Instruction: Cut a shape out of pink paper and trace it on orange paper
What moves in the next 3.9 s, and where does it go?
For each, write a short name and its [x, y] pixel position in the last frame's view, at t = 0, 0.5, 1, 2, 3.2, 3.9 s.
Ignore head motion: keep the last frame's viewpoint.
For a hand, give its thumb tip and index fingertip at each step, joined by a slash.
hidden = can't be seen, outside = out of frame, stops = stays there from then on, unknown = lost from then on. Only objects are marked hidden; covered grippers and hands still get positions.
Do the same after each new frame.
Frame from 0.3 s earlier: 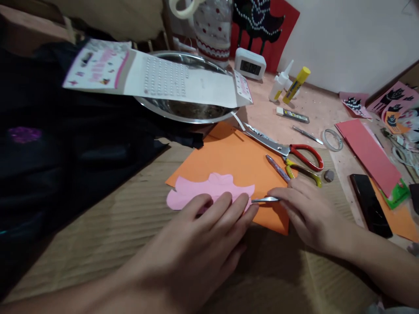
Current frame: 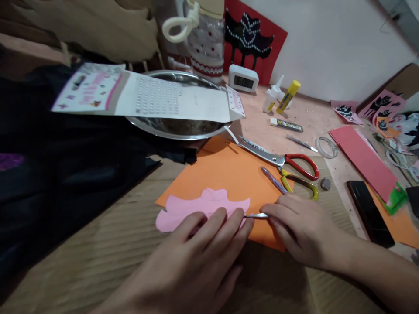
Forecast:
metal tweezers: [260, 216] [272, 209] [268, 210] [264, 209] stops
left hand: [245, 258]/[247, 222] [244, 252]/[250, 219] [244, 251]/[250, 217] [242, 250]/[250, 218] [246, 258]/[252, 222] [241, 253]/[252, 223]
right hand: [274, 215]/[263, 220] [277, 209]/[269, 215] [275, 208]/[266, 210] [267, 203]/[263, 209] [265, 201]/[258, 202] [267, 200]/[261, 203]

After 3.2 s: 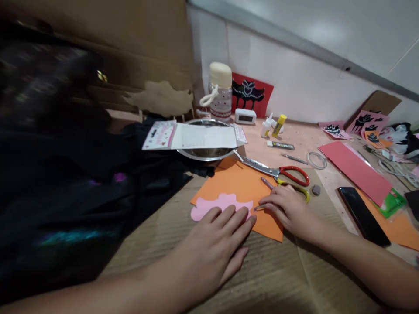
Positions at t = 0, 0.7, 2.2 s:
pink paper cutout: [221, 207] [221, 207] [230, 206]
left hand: [250, 243]/[254, 220] [247, 242]/[254, 220] [240, 213]/[239, 224]
right hand: [265, 204]/[259, 206] [265, 202]/[262, 206] [258, 214]/[257, 217]

